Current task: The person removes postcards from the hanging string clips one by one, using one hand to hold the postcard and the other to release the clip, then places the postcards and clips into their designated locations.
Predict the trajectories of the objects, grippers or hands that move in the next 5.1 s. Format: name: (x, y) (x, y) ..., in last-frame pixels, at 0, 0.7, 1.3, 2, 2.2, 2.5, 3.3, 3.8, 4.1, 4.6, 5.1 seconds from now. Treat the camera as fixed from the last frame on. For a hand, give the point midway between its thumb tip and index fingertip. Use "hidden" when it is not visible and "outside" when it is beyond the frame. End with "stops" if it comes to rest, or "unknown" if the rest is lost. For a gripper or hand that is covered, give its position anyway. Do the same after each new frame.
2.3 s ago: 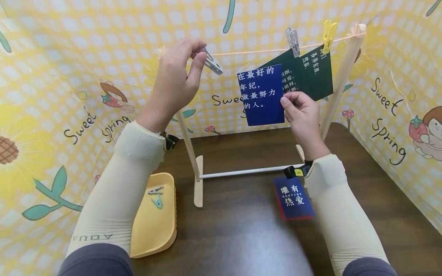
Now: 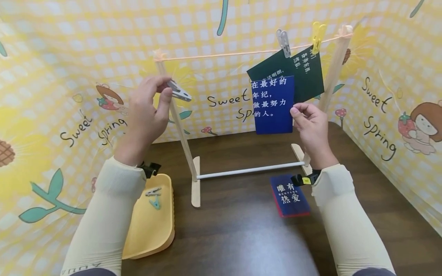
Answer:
blue postcard with white text: (274, 105) (276, 109) (279, 112) (284, 117) (285, 119) (286, 121) (289, 128) (289, 134) (290, 139) (289, 148) (291, 154)
grey clothespin: (180, 92) (166, 107) (160, 119) (156, 128) (155, 131) (153, 133) (151, 143) (150, 148) (149, 148) (147, 152) (144, 157)
left hand: (167, 85) (152, 99) (145, 111) (142, 120) (141, 123) (140, 126) (139, 138) (137, 142) (138, 143) (136, 146) (134, 152)
right hand: (282, 109) (286, 112) (289, 116) (293, 120) (293, 122) (294, 124) (296, 131) (296, 137) (297, 141) (296, 149) (297, 155)

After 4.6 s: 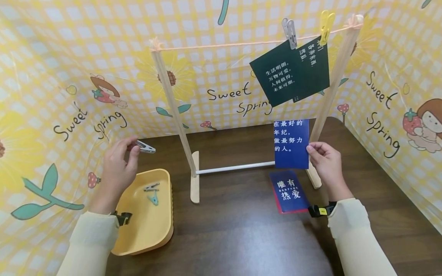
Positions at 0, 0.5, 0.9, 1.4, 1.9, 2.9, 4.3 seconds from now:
blue postcard with white text: (291, 144) (293, 151) (296, 157) (298, 162) (299, 166) (295, 182) (292, 190)
grey clothespin: (145, 147) (142, 152) (138, 155) (132, 160) (133, 169) (137, 187) (141, 197)
left hand: (133, 141) (130, 147) (128, 150) (123, 156) (128, 164) (136, 178) (135, 187)
right hand: (298, 146) (299, 152) (302, 158) (303, 162) (306, 166) (300, 179) (296, 184)

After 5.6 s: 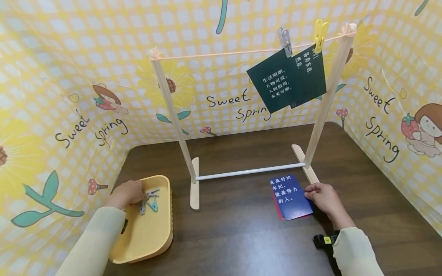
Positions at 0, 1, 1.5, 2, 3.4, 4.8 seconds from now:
left hand: (139, 197) (137, 191) (136, 172) (136, 165) (128, 61) (209, 29)
right hand: (297, 193) (297, 193) (298, 188) (297, 184) (299, 129) (299, 100)

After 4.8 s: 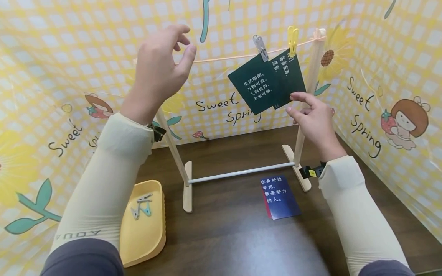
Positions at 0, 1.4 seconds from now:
left hand: (186, 39) (249, 34)
right hand: (280, 101) (274, 87)

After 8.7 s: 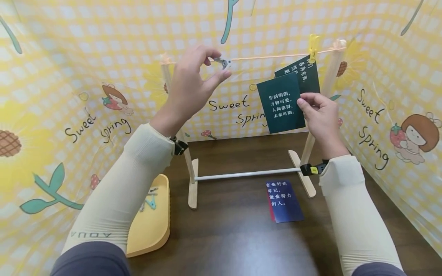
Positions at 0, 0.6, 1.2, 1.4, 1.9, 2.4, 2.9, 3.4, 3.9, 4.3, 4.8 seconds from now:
green postcard with four lines of text: (281, 103) (284, 108) (284, 114) (284, 117) (286, 121) (285, 128) (286, 138) (287, 152) (289, 159) (287, 169) (287, 178)
grey clothespin: (221, 62) (197, 80) (169, 101) (165, 106) (148, 119) (142, 134) (139, 147) (132, 160) (129, 170) (134, 183) (133, 186)
left hand: (218, 67) (192, 84) (164, 105) (159, 110) (142, 122) (135, 136) (132, 148) (125, 160) (128, 168) (132, 175) (133, 177)
right hand: (290, 97) (293, 104) (292, 111) (293, 113) (294, 117) (293, 125) (293, 135) (294, 149) (294, 156) (292, 165) (292, 172)

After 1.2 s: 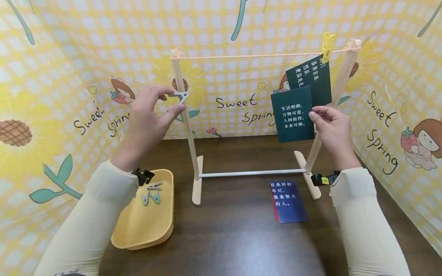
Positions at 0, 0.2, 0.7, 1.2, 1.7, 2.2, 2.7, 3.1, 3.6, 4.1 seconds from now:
green postcard with four lines of text: (293, 114) (293, 117) (295, 121) (293, 128) (294, 138) (294, 152) (296, 159) (293, 169) (293, 178) (293, 181)
grey clothespin: (179, 97) (174, 102) (157, 114) (150, 129) (147, 142) (139, 155) (136, 164) (141, 178) (139, 180) (142, 185)
left hand: (174, 101) (169, 106) (151, 118) (144, 131) (140, 143) (132, 155) (135, 163) (138, 170) (139, 172) (142, 180)
right hand: (302, 111) (303, 113) (303, 118) (301, 125) (302, 136) (301, 149) (301, 157) (299, 165) (298, 173) (298, 176)

